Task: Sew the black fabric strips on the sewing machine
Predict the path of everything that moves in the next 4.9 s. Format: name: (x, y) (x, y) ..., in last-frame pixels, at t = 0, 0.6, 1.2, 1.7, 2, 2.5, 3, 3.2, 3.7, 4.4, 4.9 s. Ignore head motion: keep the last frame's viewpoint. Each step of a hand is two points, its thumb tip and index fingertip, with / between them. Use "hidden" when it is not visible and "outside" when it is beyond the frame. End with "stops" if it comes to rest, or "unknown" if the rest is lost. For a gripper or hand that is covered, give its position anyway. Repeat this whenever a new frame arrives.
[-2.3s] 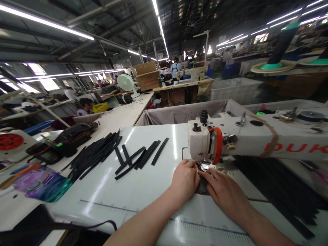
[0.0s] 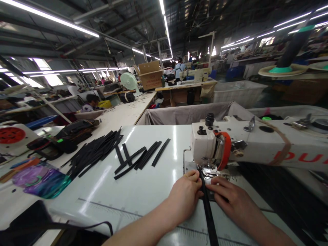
black fabric strip: (208, 208) (210, 204) (205, 181) (202, 172) (202, 172) (203, 173) (176, 155) (159, 157) stops
black fabric strip: hidden hidden hidden hidden hidden hidden hidden (209, 186) (210, 212) (209, 211) (209, 209)
left hand: (202, 192)/(204, 192) (202, 184)/(204, 185) (202, 183)/(204, 184) (202, 182)/(204, 185) (202, 179)/(204, 185) (203, 181)/(201, 180) (187, 169)/(185, 163) (201, 176)/(199, 176) (199, 177)/(198, 174) (200, 179)/(199, 183) (199, 179)/(199, 181)
right hand: (218, 189)/(206, 187) (218, 189)/(206, 186) (216, 192)/(205, 193) (214, 186)/(203, 178) (215, 187)/(204, 181) (215, 186)/(204, 181) (239, 184)/(236, 184) (218, 192)/(211, 188) (220, 201)/(202, 192) (215, 199)/(203, 190) (214, 198)/(202, 189)

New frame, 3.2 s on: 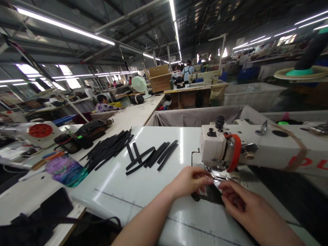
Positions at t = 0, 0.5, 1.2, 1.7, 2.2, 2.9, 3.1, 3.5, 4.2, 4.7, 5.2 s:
black fabric strip: (217, 189) (218, 215) (217, 214) (217, 212) (217, 208) (212, 192) (210, 185) (208, 175) stops
left hand: (209, 178)/(207, 178) (207, 180)/(206, 177) (208, 181)/(207, 185) (207, 181)/(207, 184) (207, 181)/(207, 184) (207, 177)/(209, 183) (208, 178)/(209, 183) (210, 178)/(210, 183) (208, 177)/(210, 182) (204, 170)/(206, 171) (206, 174)/(204, 178)
right hand: (226, 195)/(219, 191) (229, 204)/(210, 194) (224, 202)/(210, 192) (222, 201)/(210, 191) (223, 199)/(210, 190) (225, 200)/(216, 204) (225, 197)/(214, 197) (223, 190)/(211, 181) (223, 189)/(210, 180) (224, 190)/(212, 183) (222, 193)/(210, 182)

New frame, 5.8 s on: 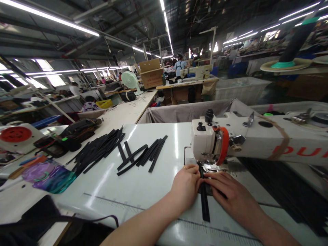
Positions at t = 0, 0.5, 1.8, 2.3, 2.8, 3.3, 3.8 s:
black fabric strip: (204, 195) (206, 195) (201, 168) (201, 167) (201, 167) (201, 167) (181, 147)
left hand: (202, 178)/(204, 183) (202, 176)/(206, 178) (202, 173)/(205, 176) (203, 172)/(205, 174) (202, 172)/(202, 176) (197, 169)/(201, 172) (184, 157)/(188, 155)
right hand: (214, 185)/(203, 181) (215, 185)/(204, 179) (217, 182)/(204, 173) stops

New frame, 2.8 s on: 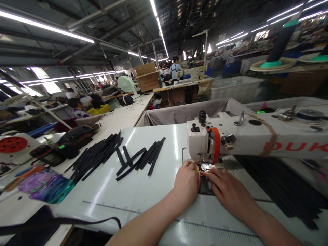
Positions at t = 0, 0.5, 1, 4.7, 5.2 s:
black fabric strip: (199, 167) (199, 168) (179, 148) hidden hidden
left hand: (200, 172)/(201, 175) (195, 169)/(199, 172) (182, 158)/(186, 156) (201, 180)/(203, 173) (194, 179)/(196, 166)

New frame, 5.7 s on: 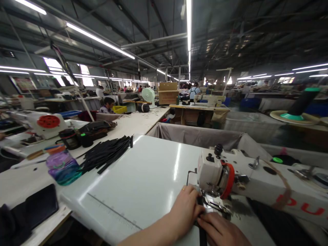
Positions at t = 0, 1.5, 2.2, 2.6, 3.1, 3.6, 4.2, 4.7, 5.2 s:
black fabric strip: (202, 231) (205, 243) (206, 226) (203, 211) (203, 199) (203, 198) (200, 196) (184, 195) (202, 229)
left hand: (201, 208)/(203, 200) (207, 215)/(206, 206) (203, 201)/(205, 207) (203, 202)/(205, 208) (204, 202)/(205, 210) (203, 200)/(204, 208) (198, 194)/(201, 195) (197, 194)/(194, 197) (202, 209)/(203, 213)

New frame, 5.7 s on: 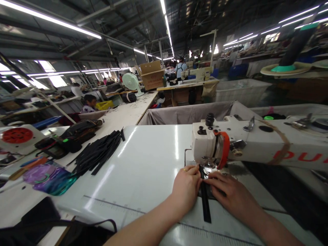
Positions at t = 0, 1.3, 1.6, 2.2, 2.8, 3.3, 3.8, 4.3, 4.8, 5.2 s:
black fabric strip: (205, 196) (201, 171) (202, 170) (201, 170) (202, 170) (203, 171) (190, 156) (186, 153) (176, 151) (175, 152)
left hand: (203, 179)/(205, 182) (202, 177)/(205, 179) (202, 178)/(205, 179) (202, 176)/(204, 179) (202, 175)/(204, 181) (200, 172)/(203, 177) (187, 164)/(196, 166) (188, 161)/(187, 162) (182, 147)/(181, 154) (182, 152)/(183, 152)

